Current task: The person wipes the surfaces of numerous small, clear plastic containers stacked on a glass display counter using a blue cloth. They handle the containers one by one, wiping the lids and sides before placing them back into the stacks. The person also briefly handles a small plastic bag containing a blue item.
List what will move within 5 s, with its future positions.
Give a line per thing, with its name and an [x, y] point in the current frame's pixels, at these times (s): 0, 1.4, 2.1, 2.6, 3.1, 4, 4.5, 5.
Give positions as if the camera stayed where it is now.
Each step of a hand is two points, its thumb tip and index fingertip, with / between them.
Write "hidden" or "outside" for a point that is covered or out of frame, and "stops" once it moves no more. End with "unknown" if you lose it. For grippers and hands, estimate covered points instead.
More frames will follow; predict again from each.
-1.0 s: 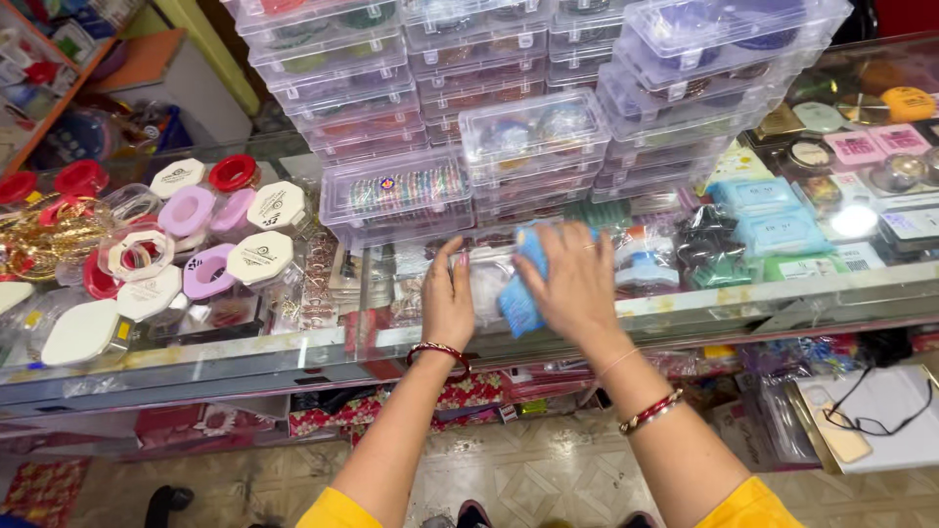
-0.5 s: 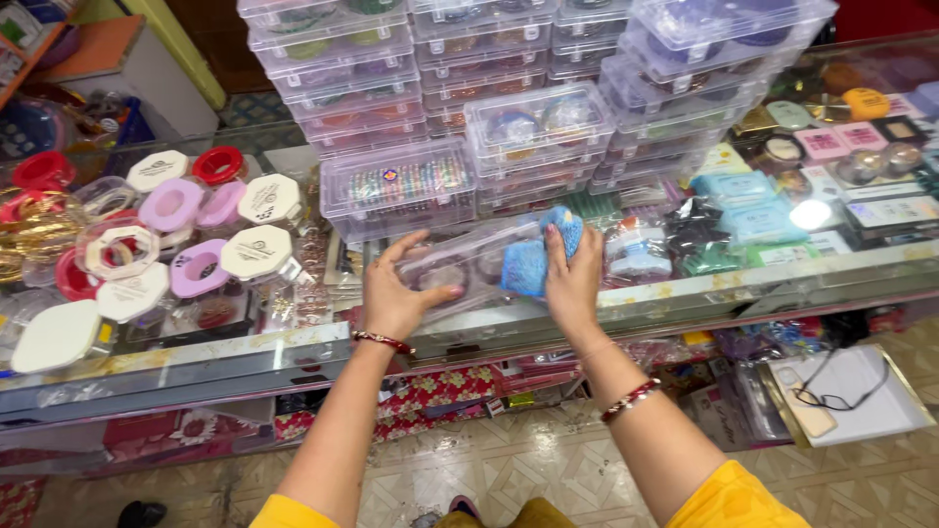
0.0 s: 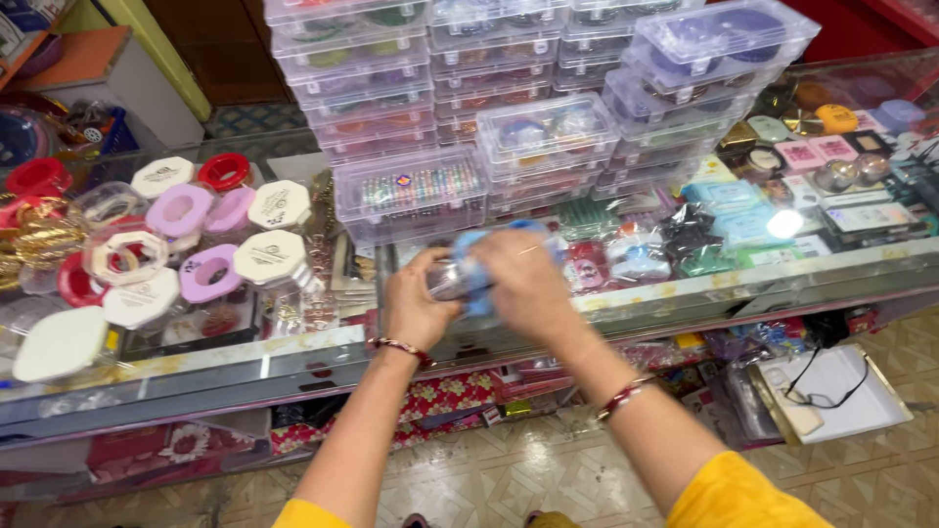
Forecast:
blue cloth with red star: [487, 261] [461, 261] [484, 272] [480, 288] [498, 280] [591, 263] stops
clear plastic box with dark bangles: [472, 271] [478, 289] [460, 287] [461, 287] [461, 287] [453, 202] [539, 156] [610, 103]
left hand: [460, 308]/[446, 260] [453, 338]/[423, 253] [443, 342]/[391, 241] [443, 343]/[388, 238] [444, 344]/[385, 236] [409, 240]/[411, 215] [446, 134]/[487, 189] [541, 94]/[509, 88]
right hand: [490, 283]/[469, 249] [445, 290]/[449, 254] [458, 271]/[462, 242] [454, 268]/[465, 239] [478, 255]/[494, 236] [525, 225]/[551, 176] [606, 174]/[625, 142] [697, 122]/[703, 96]

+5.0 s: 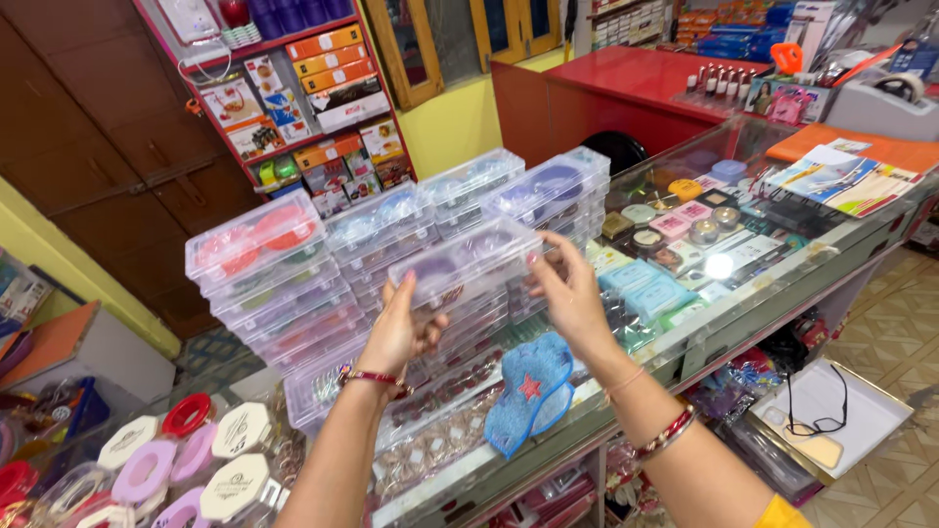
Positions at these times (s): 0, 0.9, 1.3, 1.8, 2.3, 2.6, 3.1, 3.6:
clear plastic box with dark bangles: [465, 264] [520, 178] stops
clear plastic box with red bangles: [255, 242] [255, 242] [255, 242] [255, 242] [255, 242] [255, 242] [255, 242] [222, 227]
left hand: [411, 276]/[394, 274] [454, 174]/[442, 195] [369, 231]/[374, 228] [373, 407]/[356, 385] [353, 384]/[327, 351] [313, 340]/[268, 306] [134, 260]/[164, 255] [127, 260]/[153, 240]
right hand: [531, 257]/[530, 236] [574, 167]/[577, 151] [587, 206]/[607, 181] [475, 360]/[467, 342] [432, 373]/[440, 343] [418, 355]/[429, 322] [303, 222]/[323, 194] [284, 226]/[299, 200]

